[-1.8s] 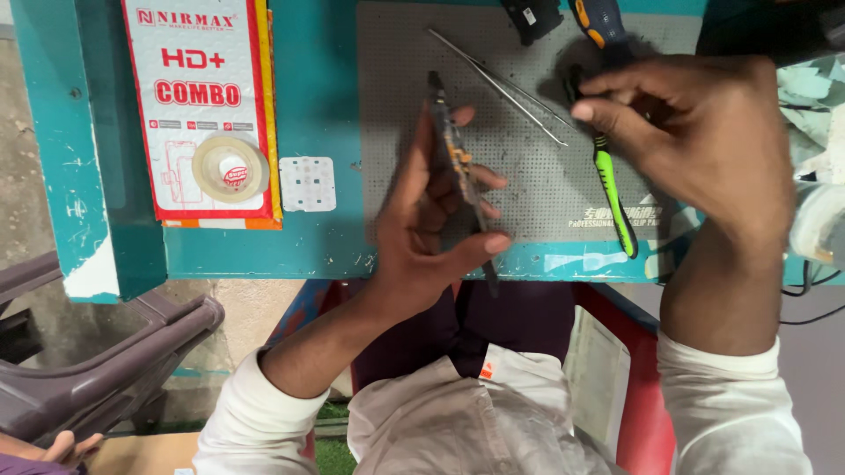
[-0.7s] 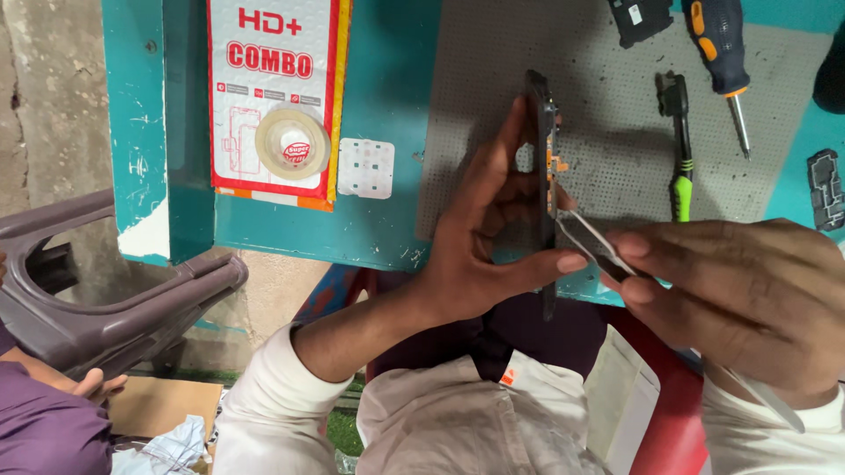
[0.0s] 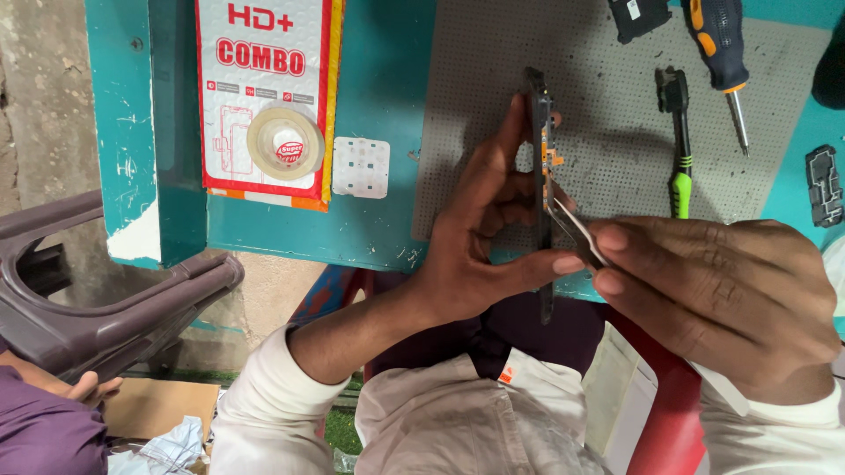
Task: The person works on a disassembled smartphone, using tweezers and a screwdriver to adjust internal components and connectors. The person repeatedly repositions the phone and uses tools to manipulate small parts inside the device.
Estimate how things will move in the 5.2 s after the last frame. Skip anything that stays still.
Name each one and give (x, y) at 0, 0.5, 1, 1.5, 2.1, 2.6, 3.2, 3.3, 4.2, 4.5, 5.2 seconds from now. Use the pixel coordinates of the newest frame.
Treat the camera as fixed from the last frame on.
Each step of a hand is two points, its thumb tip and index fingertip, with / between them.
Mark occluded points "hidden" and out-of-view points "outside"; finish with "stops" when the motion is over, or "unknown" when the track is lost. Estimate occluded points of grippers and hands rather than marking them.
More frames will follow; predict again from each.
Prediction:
metal tweezers: (647, 306) (638, 303) (633, 303) (632, 301) (634, 300) (655, 306) (625, 303) (624, 303) (676, 279) (684, 277) (685, 298)
left hand: (572, 260)/(505, 116) (577, 265)/(509, 115) (577, 266)/(507, 114) (579, 268)/(509, 115) (580, 270)/(511, 116) (582, 273)/(512, 116) (578, 271)/(507, 117) (578, 271)/(506, 116) (581, 266)/(497, 120) (582, 265)/(497, 121) (579, 278)/(510, 116)
right hand: (601, 290)/(600, 273) (601, 289)/(596, 274) (597, 282)/(596, 270) (595, 272)/(597, 264) (596, 266)/(605, 262) (598, 270)/(612, 257) (592, 270)/(593, 265) (592, 271)/(592, 266) (595, 225)/(645, 224) (599, 214)/(649, 217) (607, 248)/(653, 248)

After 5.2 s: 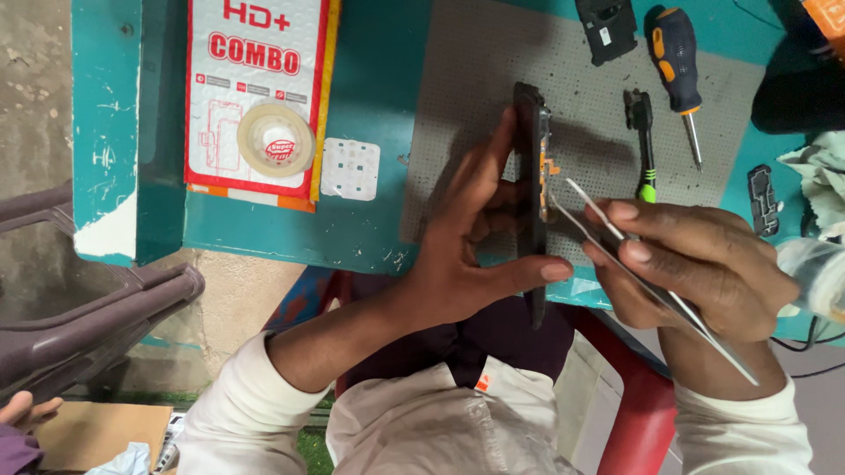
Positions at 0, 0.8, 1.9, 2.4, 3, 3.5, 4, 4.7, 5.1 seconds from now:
black disassembled smartphone: (533, 205) (543, 209) (540, 211) (552, 215) (557, 219) (559, 225) (565, 229) (545, 204) (546, 199)
metal tweezers: (659, 286) (675, 296) (669, 304) (696, 313) (708, 339) (722, 345) (728, 351) (764, 170) (597, 112)
left hand: (563, 271)/(497, 118) (561, 286)/(512, 131) (558, 293)/(510, 135) (565, 302)/(522, 143) (565, 314)/(537, 154) (562, 320)/(541, 158) (564, 327)/(547, 163) (564, 269)/(516, 118) (571, 253)/(513, 110)
right hand: (585, 244)/(629, 242) (582, 260)/(624, 249) (571, 260)/(609, 239) (568, 255)/(606, 217) (581, 266)/(608, 251) (576, 275)/(610, 254) (577, 277)/(612, 260) (618, 172)/(656, 172) (573, 150)/(621, 119)

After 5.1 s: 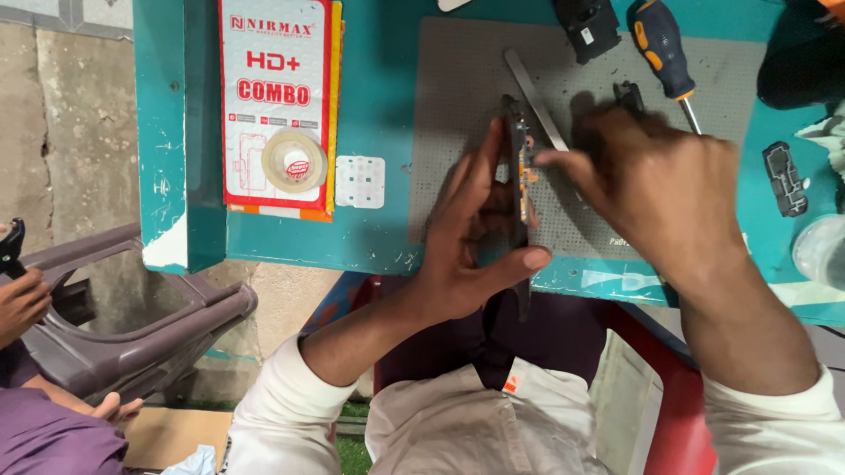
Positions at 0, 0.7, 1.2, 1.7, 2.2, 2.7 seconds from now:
right hand: (552, 160)/(594, 127) (557, 203)/(539, 192) (546, 219)/(542, 206) (553, 211)/(554, 224) (550, 211)/(530, 222) (547, 215)/(573, 147)

